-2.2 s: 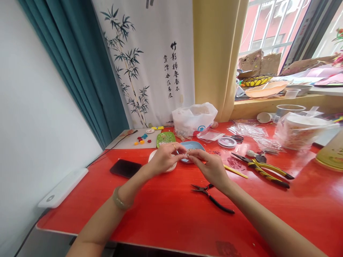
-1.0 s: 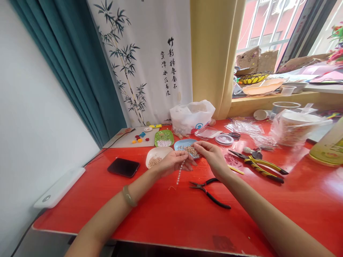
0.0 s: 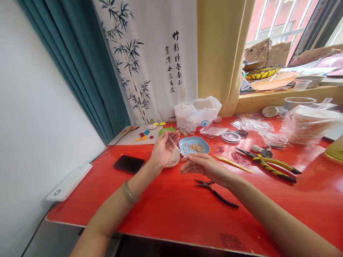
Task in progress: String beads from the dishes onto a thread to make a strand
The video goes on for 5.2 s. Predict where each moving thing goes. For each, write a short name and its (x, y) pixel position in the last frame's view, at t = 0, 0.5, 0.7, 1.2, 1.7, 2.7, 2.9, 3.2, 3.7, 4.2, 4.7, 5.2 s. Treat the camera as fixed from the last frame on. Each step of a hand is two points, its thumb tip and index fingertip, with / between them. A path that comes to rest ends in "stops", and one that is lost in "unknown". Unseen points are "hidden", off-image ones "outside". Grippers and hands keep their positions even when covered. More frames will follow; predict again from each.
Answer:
white bead strand on thread: (176, 147) (178, 145) (179, 145) (184, 151) (187, 159) (178, 146) (178, 145) (178, 146) (179, 147) stops
left hand: (168, 132)/(171, 133) (170, 131)/(172, 128) (171, 131)/(169, 126) (183, 139)/(180, 136) (187, 145)/(187, 143) (172, 132)/(171, 133) (172, 132)/(171, 133) (171, 133)/(171, 133) (172, 133)/(171, 133) (172, 135)/(172, 134) (174, 135)/(174, 135) (175, 134)/(175, 135)
right hand: (189, 155)/(184, 162) (187, 158)/(184, 164) (188, 158)/(184, 163) (192, 149)/(187, 147) (186, 135)/(187, 140) (185, 158)/(180, 155) (184, 158)/(180, 156) (186, 159)/(181, 156) (186, 160)/(183, 157) (185, 163)/(183, 160) (189, 163)/(183, 161) (189, 159)/(184, 162)

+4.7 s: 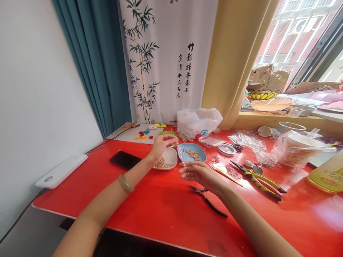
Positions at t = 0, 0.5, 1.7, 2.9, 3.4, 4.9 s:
white bead strand on thread: (180, 153) (181, 154) (183, 154) (187, 155) stops
left hand: (177, 139)/(177, 139) (178, 139)/(178, 139) (179, 141)/(178, 143) (181, 143)/(179, 145) (182, 144)/(180, 146) (188, 149)/(183, 150)
right hand: (187, 168)/(182, 165) (188, 165)/(183, 166) (188, 167)/(186, 169) (193, 166)/(194, 170) (196, 163)/(200, 171) (195, 166)/(195, 170)

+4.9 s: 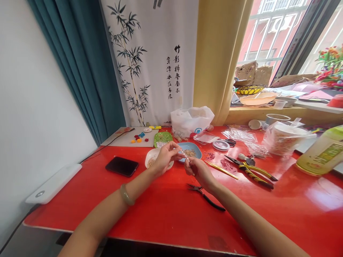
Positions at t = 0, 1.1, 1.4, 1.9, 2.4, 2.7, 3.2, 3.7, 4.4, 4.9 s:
white bead strand on thread: (184, 154) (185, 156) (185, 157) (186, 158) (187, 159) (186, 158) (187, 160) (191, 169) (182, 171) (182, 178)
left hand: (182, 148)/(178, 150) (183, 150)/(179, 151) (184, 150)/(180, 152) (186, 152)/(182, 153) (186, 152)/(183, 154) (186, 153)/(184, 154) (187, 155)/(185, 157) (187, 156)/(186, 158) (189, 159)/(187, 160) (190, 164)/(189, 166)
right hand: (190, 164)/(190, 168) (189, 160)/(189, 167) (190, 164)/(191, 168) (189, 161)/(192, 168) (190, 161)/(188, 167) (189, 160)/(187, 166) (189, 160)/(187, 166) (190, 163)/(188, 167) (192, 152)/(188, 154) (191, 155)/(192, 157)

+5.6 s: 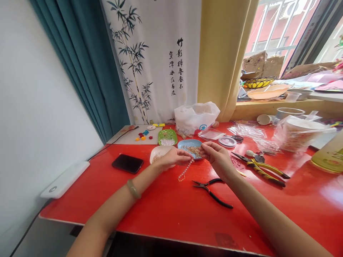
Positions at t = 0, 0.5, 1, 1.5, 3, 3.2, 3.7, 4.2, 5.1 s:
white bead strand on thread: (186, 170) (188, 175) (185, 176) (186, 177) (185, 178) (185, 178) (185, 178) (180, 176) (180, 177)
left hand: (191, 159)/(192, 159) (164, 140)/(167, 139) (161, 141)/(164, 139) (161, 142)/(163, 141) (184, 154)/(183, 151) (185, 155)/(183, 152) (187, 158)/(188, 149) (167, 146)/(167, 146) (159, 151)/(161, 153)
right hand: (204, 145)/(203, 147) (201, 146)/(200, 150) (195, 150)/(195, 154) (193, 152)/(194, 156) (190, 160)/(192, 164) (191, 159)/(192, 164) (188, 159)/(189, 164) (189, 156)/(190, 160) (188, 156)/(190, 161)

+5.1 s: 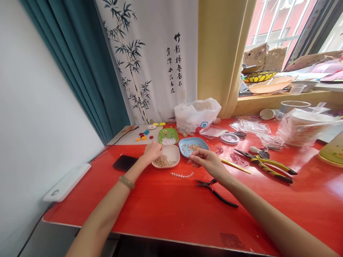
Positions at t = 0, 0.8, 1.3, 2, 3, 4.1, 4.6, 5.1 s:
left hand: (160, 150)/(162, 153) (183, 151)/(184, 150) (185, 153)/(184, 152) (185, 154)/(184, 152) (171, 137)/(170, 135) (167, 139)/(167, 138) (181, 153)/(179, 151) (182, 156)/(181, 154)
right hand: (189, 155)/(192, 160) (188, 160)/(190, 166) (188, 160)/(190, 165) (188, 160)/(190, 166) (189, 157)/(190, 162) (190, 158)/(192, 163) (189, 159)/(190, 165) (189, 163)/(191, 168)

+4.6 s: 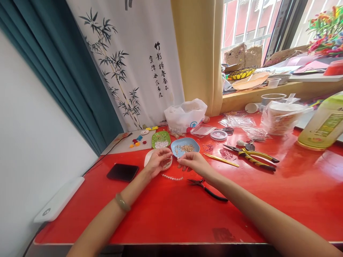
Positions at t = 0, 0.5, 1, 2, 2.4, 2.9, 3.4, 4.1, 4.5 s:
left hand: (171, 155)/(169, 152) (171, 157)/(171, 156) (172, 157)/(173, 158) (171, 157)/(174, 158) (172, 158)/(174, 160) (172, 159)/(174, 158) (173, 160)/(174, 158) (173, 159)/(175, 157) (170, 156)/(170, 154)

